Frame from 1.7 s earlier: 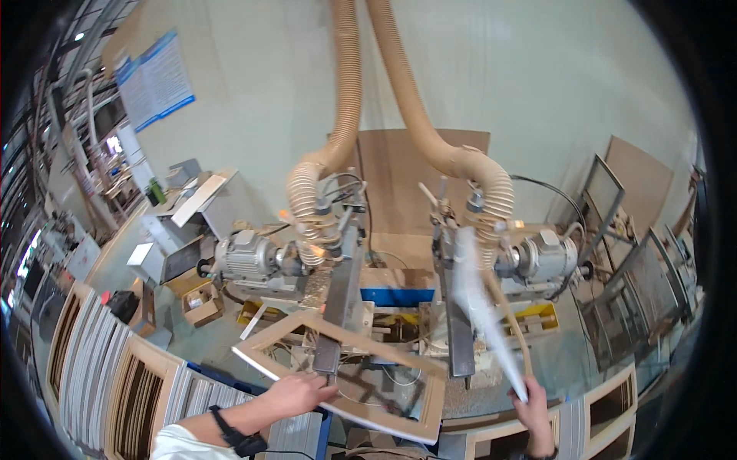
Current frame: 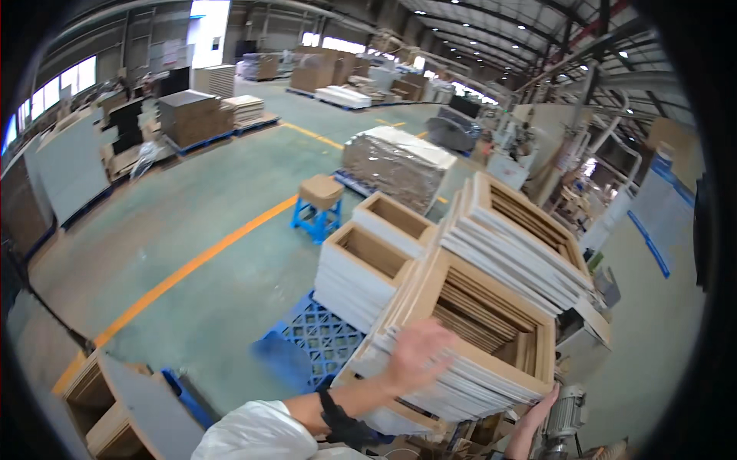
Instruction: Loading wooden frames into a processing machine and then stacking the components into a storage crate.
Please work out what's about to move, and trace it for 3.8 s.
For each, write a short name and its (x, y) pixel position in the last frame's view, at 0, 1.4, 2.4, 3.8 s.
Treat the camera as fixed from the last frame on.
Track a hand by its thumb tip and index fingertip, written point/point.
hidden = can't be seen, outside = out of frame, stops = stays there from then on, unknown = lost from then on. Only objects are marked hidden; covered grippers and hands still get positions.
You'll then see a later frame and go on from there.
white-edged wooden frame: (481, 320) (423, 353) (470, 358) (421, 359)
bunch of wooden frames: (478, 331) (417, 345) (481, 331) (439, 319)
left hand: (451, 357)/(450, 335) (366, 291)/(375, 297) (393, 277)/(416, 257) (341, 252)/(381, 216)
right hand: (558, 393)/(558, 386) (486, 436)/(482, 427) (532, 451)/(532, 432) (506, 400)/(505, 389)

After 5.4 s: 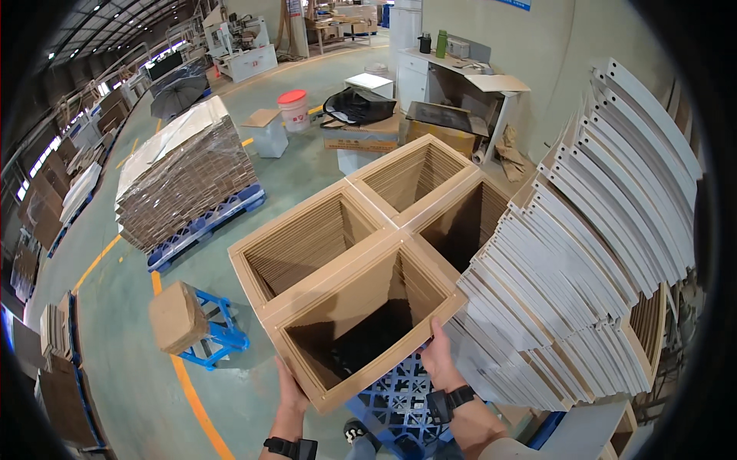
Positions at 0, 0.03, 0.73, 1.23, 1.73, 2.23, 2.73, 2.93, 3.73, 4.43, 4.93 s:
white-edged wooden frame: (363, 316) (363, 316) (329, 370) (381, 441) (389, 386) (397, 383) stops
bunch of wooden frames: (363, 319) (363, 319) (362, 334) stops
bunch of wooden frames: (651, 132) (651, 132) (651, 132) (651, 132) (651, 132) (651, 132) (651, 132) (651, 132) (617, 123) (658, 246) (689, 287)
left hand: (275, 358)/(302, 351) (275, 358)/(303, 351) (269, 426)/(247, 413) outside (357, 416)/(345, 415) (360, 407)/(351, 412) (391, 422)/(388, 414) (428, 425)/(429, 411) (662, 159)/(589, 181) (658, 295)/(608, 279) (644, 389)/(627, 296)
right hand: (434, 320)/(427, 317) (435, 319)/(429, 316) (405, 375)/(398, 372) (434, 437)/(429, 437) (419, 393)/(417, 391) (432, 391)/(429, 390) (487, 430)/(471, 424) (632, 430)/(633, 399) (642, 124)/(624, 121) (685, 234)/(665, 227) unknown

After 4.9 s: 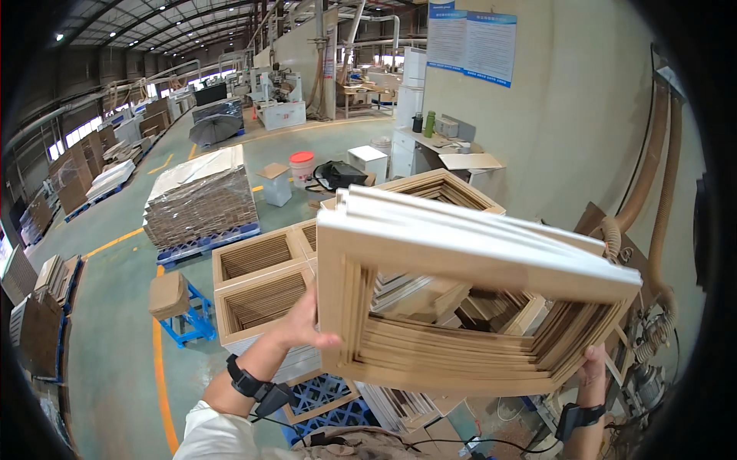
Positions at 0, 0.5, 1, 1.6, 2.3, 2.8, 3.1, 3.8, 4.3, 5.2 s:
bunch of wooden frames: (466, 299) (464, 327) (479, 321) (474, 309) (328, 346) (264, 428) (295, 416) (316, 393) stops
left hand: (337, 341)/(340, 276) (337, 375)/(345, 316) (305, 326)/(340, 296) (307, 344)/(335, 302) (177, 359)/(207, 336) (207, 431)/(221, 432) (245, 425)/(255, 426) (270, 400)/(280, 401) (278, 404)/(268, 410) (367, 351)/(385, 363)
right hand: (589, 350)/(580, 319) (589, 378)/(577, 348) unknown

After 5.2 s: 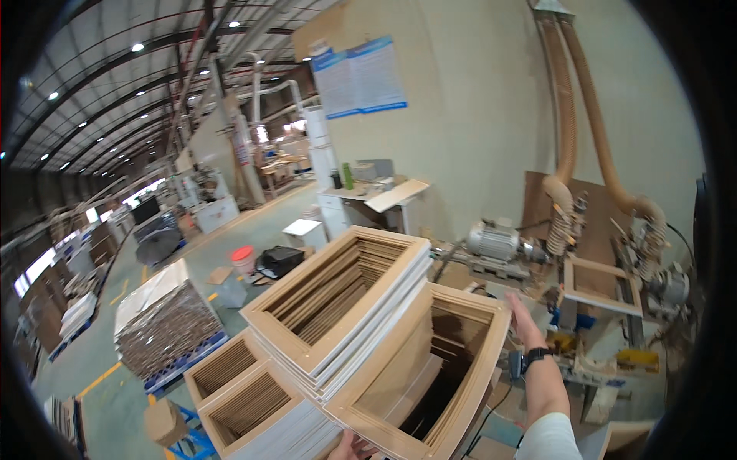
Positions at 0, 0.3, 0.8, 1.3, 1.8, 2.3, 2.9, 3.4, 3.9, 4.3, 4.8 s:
bunch of wooden frames: (424, 374) (421, 385) (421, 433) (428, 398) (421, 389) (416, 394) outside outside outside (307, 450) outside
left hand: (344, 430)/(371, 433) (348, 429)/(379, 431) outside outside/(305, 428) (319, 455)/(311, 416) (327, 451)/(316, 412) outside outside outside outside outside
right hand: (513, 299)/(506, 297) (507, 316)/(499, 319) (513, 381)/(497, 382) (526, 379)/(521, 344) (529, 341)/(510, 338) (503, 324)/(483, 311) (373, 458)/(363, 425) outside (366, 455)/(373, 451) outside outside

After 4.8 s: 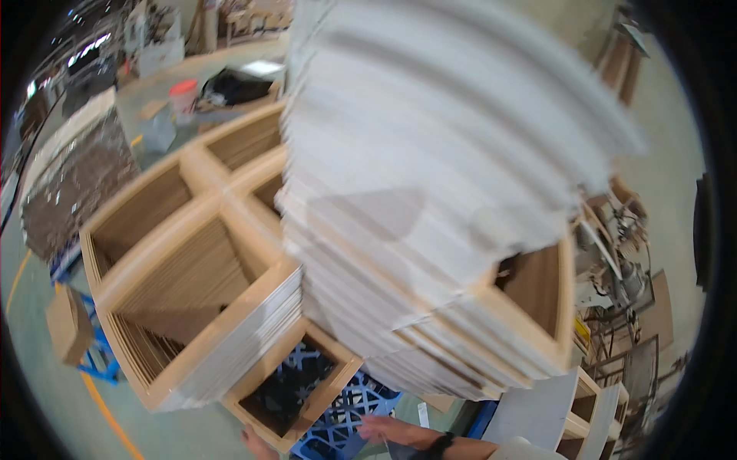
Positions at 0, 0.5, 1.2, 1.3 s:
bunch of wooden frames: (532, 293) (532, 293) (526, 328) (525, 329)
left hand: (245, 425)/(247, 422) (390, 381)/(389, 377) (368, 408)/(379, 393) (365, 406)/(375, 393)
right hand: (366, 424)/(360, 421) (561, 264)/(550, 265) (552, 292)/(531, 301) (552, 292)/(530, 300)

